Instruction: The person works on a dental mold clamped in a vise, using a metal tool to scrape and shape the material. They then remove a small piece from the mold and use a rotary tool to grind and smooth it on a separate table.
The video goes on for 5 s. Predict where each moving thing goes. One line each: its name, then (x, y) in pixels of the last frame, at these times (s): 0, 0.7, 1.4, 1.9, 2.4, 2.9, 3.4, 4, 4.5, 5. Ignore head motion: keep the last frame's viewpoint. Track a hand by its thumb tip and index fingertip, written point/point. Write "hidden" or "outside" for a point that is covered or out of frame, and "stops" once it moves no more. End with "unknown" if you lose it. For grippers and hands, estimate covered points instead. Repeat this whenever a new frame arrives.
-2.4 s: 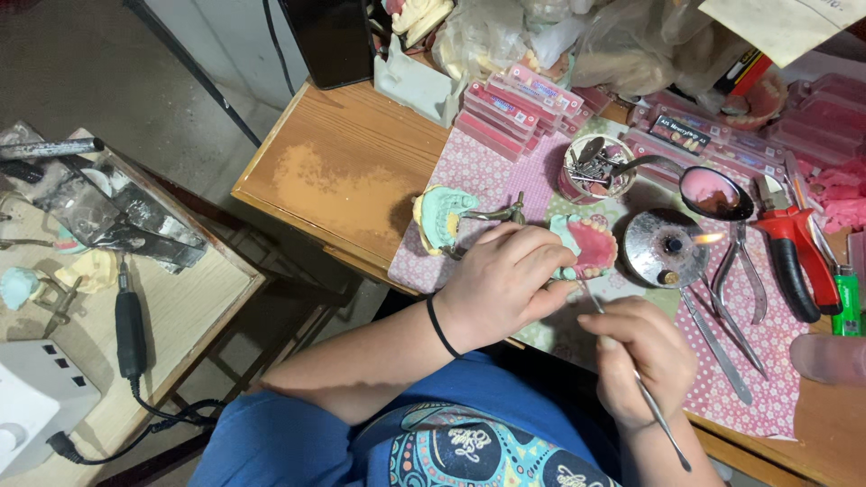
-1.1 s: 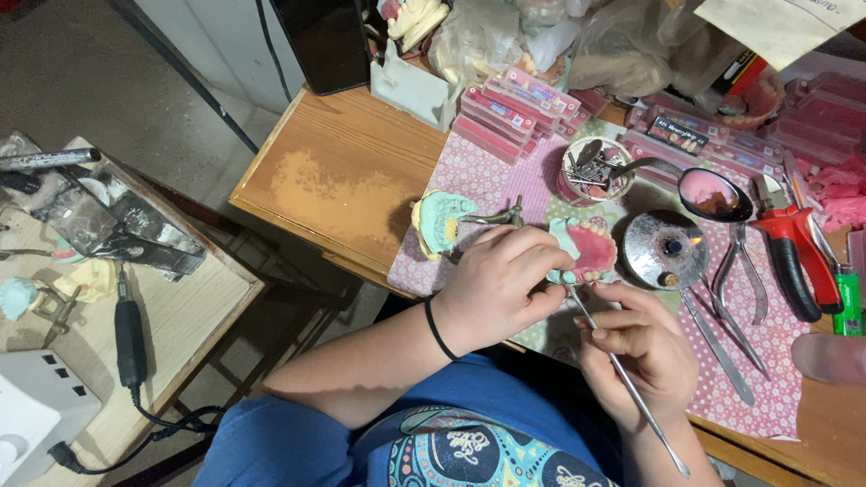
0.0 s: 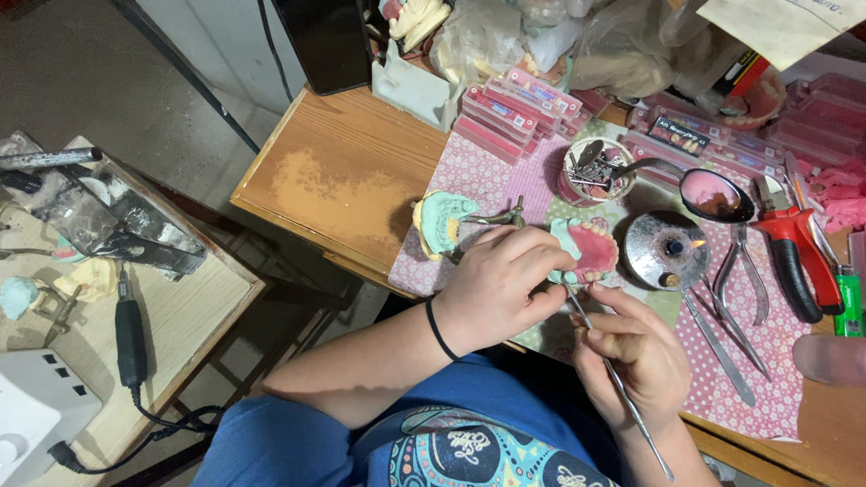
thin metal carving tool: (618, 383) (637, 385) (628, 380) (626, 384) (627, 382) (630, 380) (629, 379) (764, 376) (771, 293) (775, 317)
left hand: (560, 282)/(568, 266) (573, 287)/(570, 267) (574, 284)/(570, 265) (565, 287)/(568, 266) (566, 285)/(569, 267) (574, 284)/(568, 266) (574, 284)/(572, 268) (571, 285)/(579, 263) (562, 280)/(576, 263) (585, 320)/(601, 287)
right hand: (578, 331)/(594, 344) (598, 337)/(616, 350) (589, 329)/(607, 346) (583, 332)/(601, 346) (584, 333)/(602, 350) (589, 328)/(608, 343) (589, 329)/(608, 346) (752, 369)/(805, 296) (764, 321)/(754, 304) (747, 305)/(742, 295)

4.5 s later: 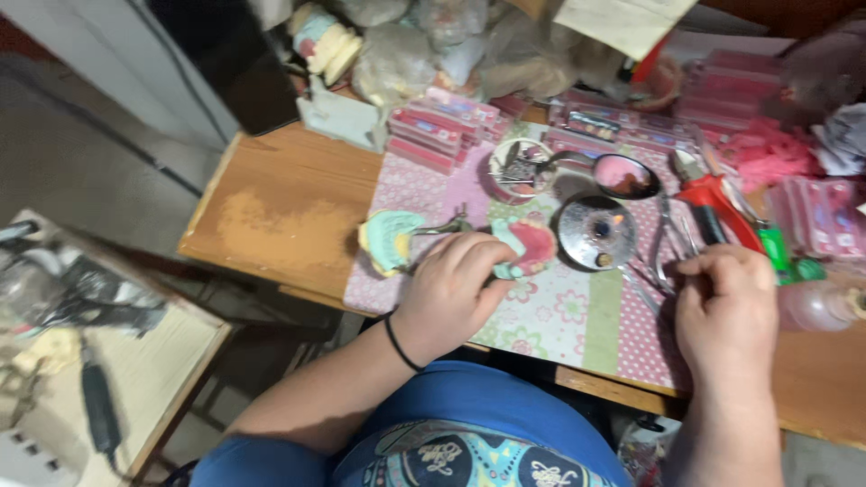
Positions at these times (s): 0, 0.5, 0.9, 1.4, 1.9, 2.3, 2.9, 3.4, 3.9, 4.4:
thin metal carving tool: (693, 257) (703, 280) stops
small denture tooth: hidden hidden hidden hidden (544, 317) (549, 314) (554, 315) (555, 298) (552, 295) (551, 285)
left hand: (503, 276)/(510, 258) (529, 310)/(534, 277) (358, 221)/(360, 218) (383, 252)/(387, 244) (537, 314)/(548, 304) (547, 317)/(557, 308) (547, 315)/(558, 307) (544, 297)/(558, 291) (544, 291)/(557, 290) (555, 281)/(557, 279)
right hand: (700, 284)/(687, 269) (698, 271)/(692, 262) (584, 308)/(596, 312) (539, 322)/(536, 316) (547, 314)/(537, 306) (551, 312)/(540, 311) (555, 308)/(546, 314) (562, 296)/(545, 302) (554, 296)/(544, 300) (556, 287)/(546, 284)

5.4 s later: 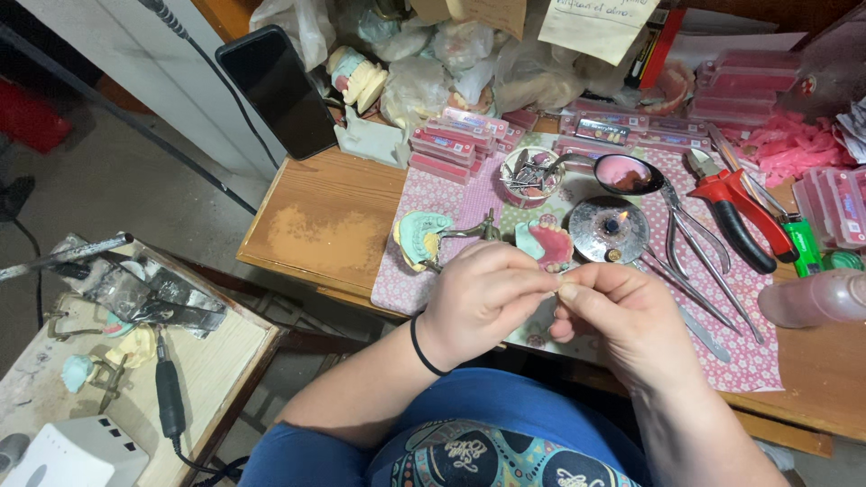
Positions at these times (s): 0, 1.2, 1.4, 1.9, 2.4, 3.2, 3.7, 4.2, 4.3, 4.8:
small denture tooth: (558, 284) (522, 269) (501, 266) (492, 299) (475, 300) (477, 306) (484, 308) (501, 316) (497, 314) (500, 325)
left hand: (546, 286)/(554, 284) (521, 271)/(524, 260) (500, 267)/(502, 257) (492, 297)/(490, 287) (477, 299)/(475, 288) (479, 306)/(476, 296) (485, 306)/(483, 297) (500, 313)/(498, 305) (499, 313)/(495, 304) (502, 326)/(498, 315)
right hand: (559, 292)/(554, 295) (611, 292)/(604, 302) (614, 300)/(609, 322) (671, 181)/(664, 172) (685, 230)/(694, 262) (578, 368)/(556, 336) (642, 376)/(621, 358) (685, 179)/(687, 164) (671, 168)/(692, 147) (605, 280)/(590, 282)

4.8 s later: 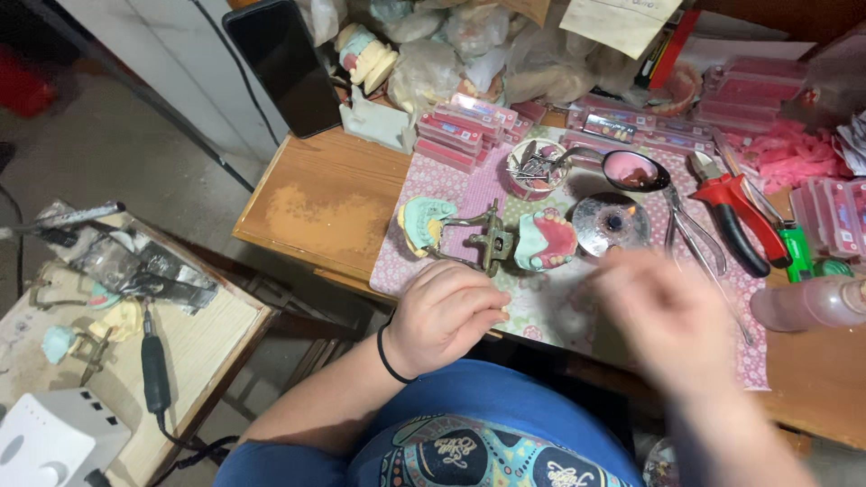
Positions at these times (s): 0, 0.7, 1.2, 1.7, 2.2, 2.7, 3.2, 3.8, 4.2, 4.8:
small denture tooth: (505, 310) (449, 343) (331, 349) (249, 400) hidden hidden hidden (136, 430) (89, 456) (103, 451)
black rotary tool handpiece: (154, 367) (154, 367) (154, 367) (154, 367) (146, 367) (182, 352) (204, 360) (221, 371) (210, 360) (230, 373)
left hand: (507, 311)/(503, 299) (441, 348)/(442, 334) (327, 357)/(318, 338) (219, 425)/(221, 416) (103, 425)/(101, 435) (122, 432)/(133, 428) (118, 423)/(127, 414) (112, 451)/(98, 448) (96, 455)/(82, 455) (113, 451)/(91, 446)
right hand: (611, 271)/(595, 272) (456, 337)/(455, 343) (345, 345)/(345, 346) (278, 386)/(276, 392) (126, 407)/(132, 379) (147, 384)/(148, 360) (145, 399)/(159, 412) (160, 415)/(162, 409) (146, 397)/(140, 398) (167, 421)/(198, 406)

